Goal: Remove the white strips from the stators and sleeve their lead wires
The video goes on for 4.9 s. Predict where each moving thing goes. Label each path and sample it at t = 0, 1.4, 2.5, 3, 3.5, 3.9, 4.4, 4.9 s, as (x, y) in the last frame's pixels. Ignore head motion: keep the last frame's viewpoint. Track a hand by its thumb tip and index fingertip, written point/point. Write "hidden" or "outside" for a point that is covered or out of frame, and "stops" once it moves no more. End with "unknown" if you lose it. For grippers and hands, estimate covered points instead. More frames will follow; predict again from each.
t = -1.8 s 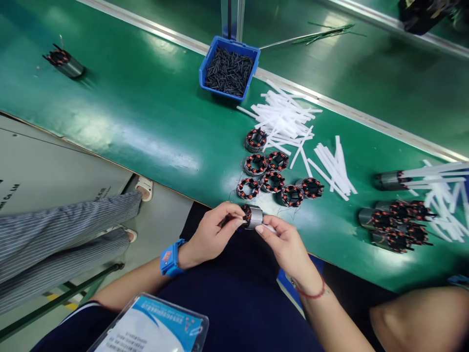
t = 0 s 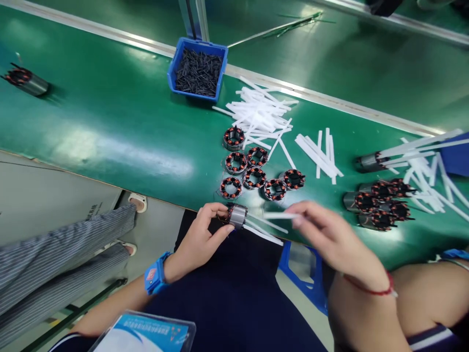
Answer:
steel stator with copper windings: (236, 216) (239, 216) (246, 214) (245, 219) stops
white plastic strip: (282, 215) (253, 226) hidden hidden hidden hidden hidden hidden
white plastic strip: hidden hidden (312, 154) (310, 163) (266, 228) (262, 230) (258, 229) (267, 243)
left hand: (229, 225)/(226, 209) (222, 224)/(228, 223) (240, 225)/(238, 222) (240, 227)/(237, 223) (239, 226)/(242, 218) (234, 223)/(239, 226) (237, 226)/(237, 223) (241, 230)/(238, 226)
right hand: (297, 215)/(289, 212) (247, 229)/(247, 224) (313, 182)/(310, 172) (321, 170)/(314, 166) (270, 233)/(259, 227) (254, 230)/(250, 232) (249, 229)/(251, 234) (289, 210)/(283, 195)

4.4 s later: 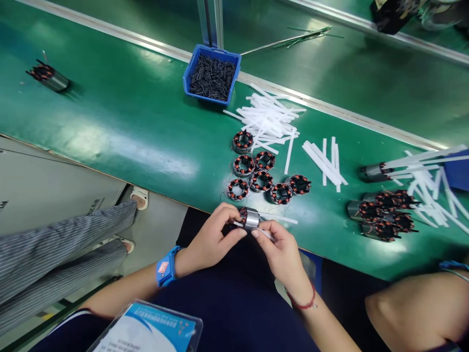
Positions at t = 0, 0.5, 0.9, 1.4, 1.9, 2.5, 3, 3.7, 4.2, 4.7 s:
white plastic strip: (263, 232) (272, 245) hidden hidden hidden hidden hidden hidden hidden hidden
white plastic strip: (289, 155) (289, 155) (293, 155) (279, 230) (268, 226) (267, 232) (260, 232) (264, 234) (267, 235) hidden
left hand: (242, 227)/(242, 225) (246, 231)/(243, 228) (249, 230)/(246, 224) (246, 229)/(246, 219) (236, 225)/(248, 223) (236, 227)/(241, 232) (247, 229)/(243, 226) (245, 228)/(243, 219) (248, 229)/(244, 222) (257, 227)/(265, 225)
right hand: (254, 231)/(256, 236) (295, 214)/(289, 199) (293, 153)/(295, 156) (299, 240)/(289, 236) (268, 227)/(260, 227) (256, 230)/(254, 232) (260, 234)/(250, 224) (258, 234)/(254, 230) (262, 234)/(260, 237) unknown

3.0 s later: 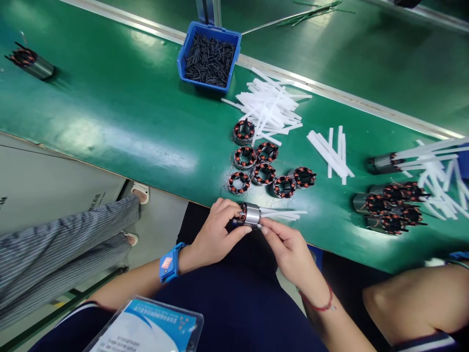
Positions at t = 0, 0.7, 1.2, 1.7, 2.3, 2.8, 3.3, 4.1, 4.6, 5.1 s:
steel stator with copper windings: (251, 215) (247, 211) (252, 212) (255, 215) (348, 208) (353, 208) stops
steel stator with copper windings: (284, 187) (284, 187) (284, 187) (284, 187) (281, 188) (262, 215) (257, 217) (260, 222) (257, 219) (256, 212)
white plastic strip: hidden hidden hidden hidden hidden (323, 139) (289, 221) (274, 231) (274, 231) (266, 225)
left hand: (248, 224)/(245, 220) (246, 222)/(244, 213) (249, 224)/(246, 217) (259, 222)/(267, 220) (281, 202)/(283, 193) (260, 218)/(258, 221) (250, 219)/(252, 211) (247, 226)/(257, 227) (245, 229)/(254, 231) (250, 223)/(251, 220)
right hand: (262, 229)/(252, 218) (259, 228)/(256, 224) (264, 229)/(262, 231) unknown

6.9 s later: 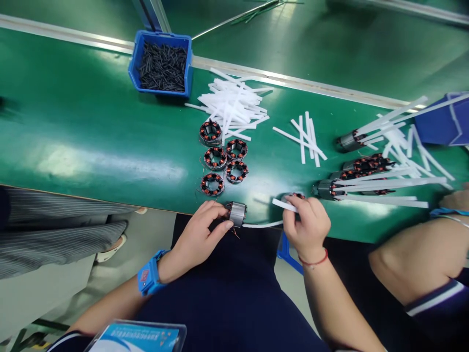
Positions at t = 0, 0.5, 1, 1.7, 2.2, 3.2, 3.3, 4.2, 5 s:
steel stator with copper windings: (292, 201) (256, 159) stops
white plastic strip: (262, 225) (267, 230) (258, 245) hidden hidden hidden hidden hidden hidden
white plastic strip: (285, 205) (270, 190) (249, 221) (253, 219) (245, 223) (263, 233) (263, 233) hidden hidden
white plastic strip: (293, 138) (293, 138) (293, 138) (293, 138) (293, 138) (283, 159) (277, 207) (255, 225) (246, 234)
left hand: (230, 221)/(229, 221) (231, 222)/(231, 221) (228, 223)/(232, 215) (224, 222)/(229, 225) (231, 222)/(229, 218) (232, 224)/(230, 224) (232, 224)/(230, 222) (226, 225)/(232, 229) (233, 232)/(230, 228)
right hand: (289, 208)/(283, 201) (283, 197)/(273, 195) (251, 219)/(246, 228) (241, 221)/(239, 219) (246, 226)/(235, 219) (296, 170)/(290, 164) (292, 207)/(284, 203) (244, 228)/(244, 228) (252, 234)/(235, 227)

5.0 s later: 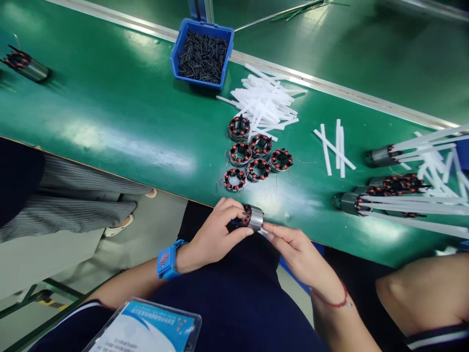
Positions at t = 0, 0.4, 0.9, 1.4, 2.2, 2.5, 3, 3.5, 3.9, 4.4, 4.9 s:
steel stator with copper windings: (254, 218) (263, 213) (265, 216) (258, 212) (260, 214) (260, 214) (257, 213) (258, 209) (256, 211) (258, 212) (255, 216)
white plastic strip: (325, 150) (325, 150) (327, 147) (308, 205) (279, 224) (278, 224) (268, 225) (281, 237) (286, 232) hidden hidden
white plastic strip: (335, 150) (335, 150) (335, 150) (335, 150) (335, 150) (335, 150) (335, 150) (335, 150) (317, 170) (272, 219) (271, 224)
left hand: (250, 229)/(247, 224) (255, 223)/(255, 221) (257, 224)/(257, 224) (251, 218)/(251, 217) (243, 218)/(255, 221) (244, 222)/(252, 225) (254, 224)/(254, 220) (252, 220)/(253, 219) (251, 220)/(249, 218) (247, 221)/(252, 214) (242, 217)/(246, 222)
right hand: (269, 234)/(252, 225) (319, 164)/(326, 154) (325, 157)/(326, 159) (317, 215)/(304, 205) (266, 226)/(262, 225) (264, 225)/(260, 224) (271, 229)/(258, 223) (331, 168)/(331, 155) (324, 178)/(317, 172) (274, 220)/(265, 220) (260, 226)/(260, 225)

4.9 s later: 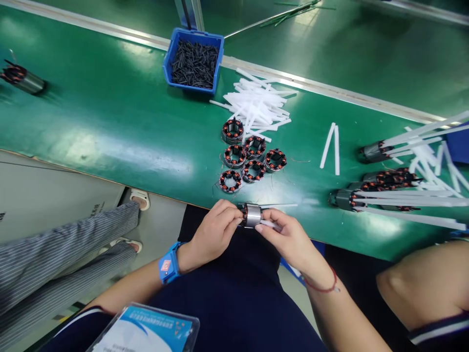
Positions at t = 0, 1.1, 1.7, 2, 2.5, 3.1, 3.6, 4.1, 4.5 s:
steel stator with copper windings: (251, 216) (252, 211) (251, 213) (252, 213) (250, 215) (248, 213) (250, 210) (272, 231) (333, 200)
white plastic strip: (327, 146) (329, 140) (284, 226) (269, 222) (268, 225) (263, 226) (261, 224) hidden hidden
left hand: (239, 218)/(243, 223) (246, 220)/(244, 220) (244, 220)/(244, 213) (242, 220)/(246, 211) (238, 217)/(243, 221) (238, 222)/(239, 220) (243, 220)/(241, 217) (267, 228)/(270, 228) (270, 205)/(275, 194)
right hand: (257, 226)/(257, 225) (325, 152)/(334, 147) (304, 235)/(291, 228) (278, 228)/(267, 221) (259, 226)/(254, 221) (254, 226)/(249, 220) (265, 230)/(255, 214) (268, 245)/(283, 215) (323, 204)/(339, 192)

